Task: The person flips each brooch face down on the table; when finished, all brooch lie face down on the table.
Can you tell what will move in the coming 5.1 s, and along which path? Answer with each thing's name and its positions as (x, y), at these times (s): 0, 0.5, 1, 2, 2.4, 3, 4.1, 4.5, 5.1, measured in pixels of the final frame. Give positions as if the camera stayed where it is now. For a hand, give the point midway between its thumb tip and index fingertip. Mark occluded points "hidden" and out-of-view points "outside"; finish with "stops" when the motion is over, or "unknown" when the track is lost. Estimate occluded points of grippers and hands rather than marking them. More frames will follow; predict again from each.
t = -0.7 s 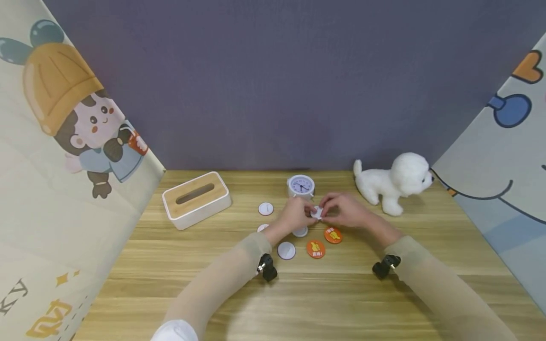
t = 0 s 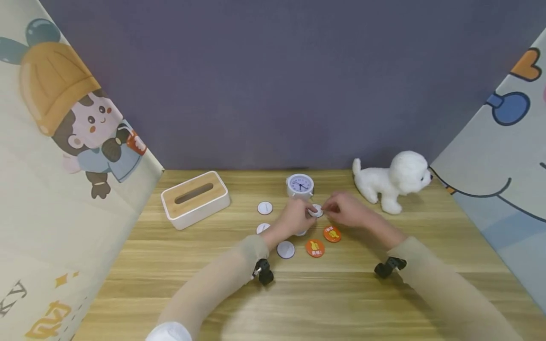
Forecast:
round orange brooch with white back: (332, 234) (332, 232) (330, 231) (330, 211) (331, 215) (330, 223) stops
left hand: (318, 216) (330, 241) (331, 237) (332, 212) (335, 217) (333, 228) (322, 231) (319, 249) (320, 253)
right hand: (328, 214) (338, 233) (337, 234) (339, 217) (341, 223) (338, 232) (329, 233) (324, 245) (323, 248)

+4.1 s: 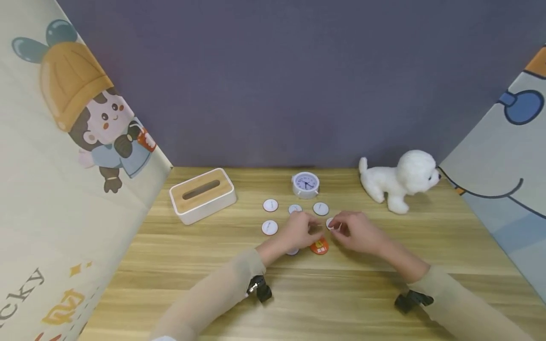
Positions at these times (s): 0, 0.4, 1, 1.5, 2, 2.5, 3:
round orange brooch with white back: (319, 245) (319, 244) (320, 244) (322, 229) (325, 226) (323, 228) (320, 236)
left hand: (327, 230) (323, 247) (325, 251) (324, 232) (325, 228) (326, 233) (326, 243)
right hand: (334, 232) (328, 243) (327, 245) (331, 234) (332, 231) (330, 236) (328, 246)

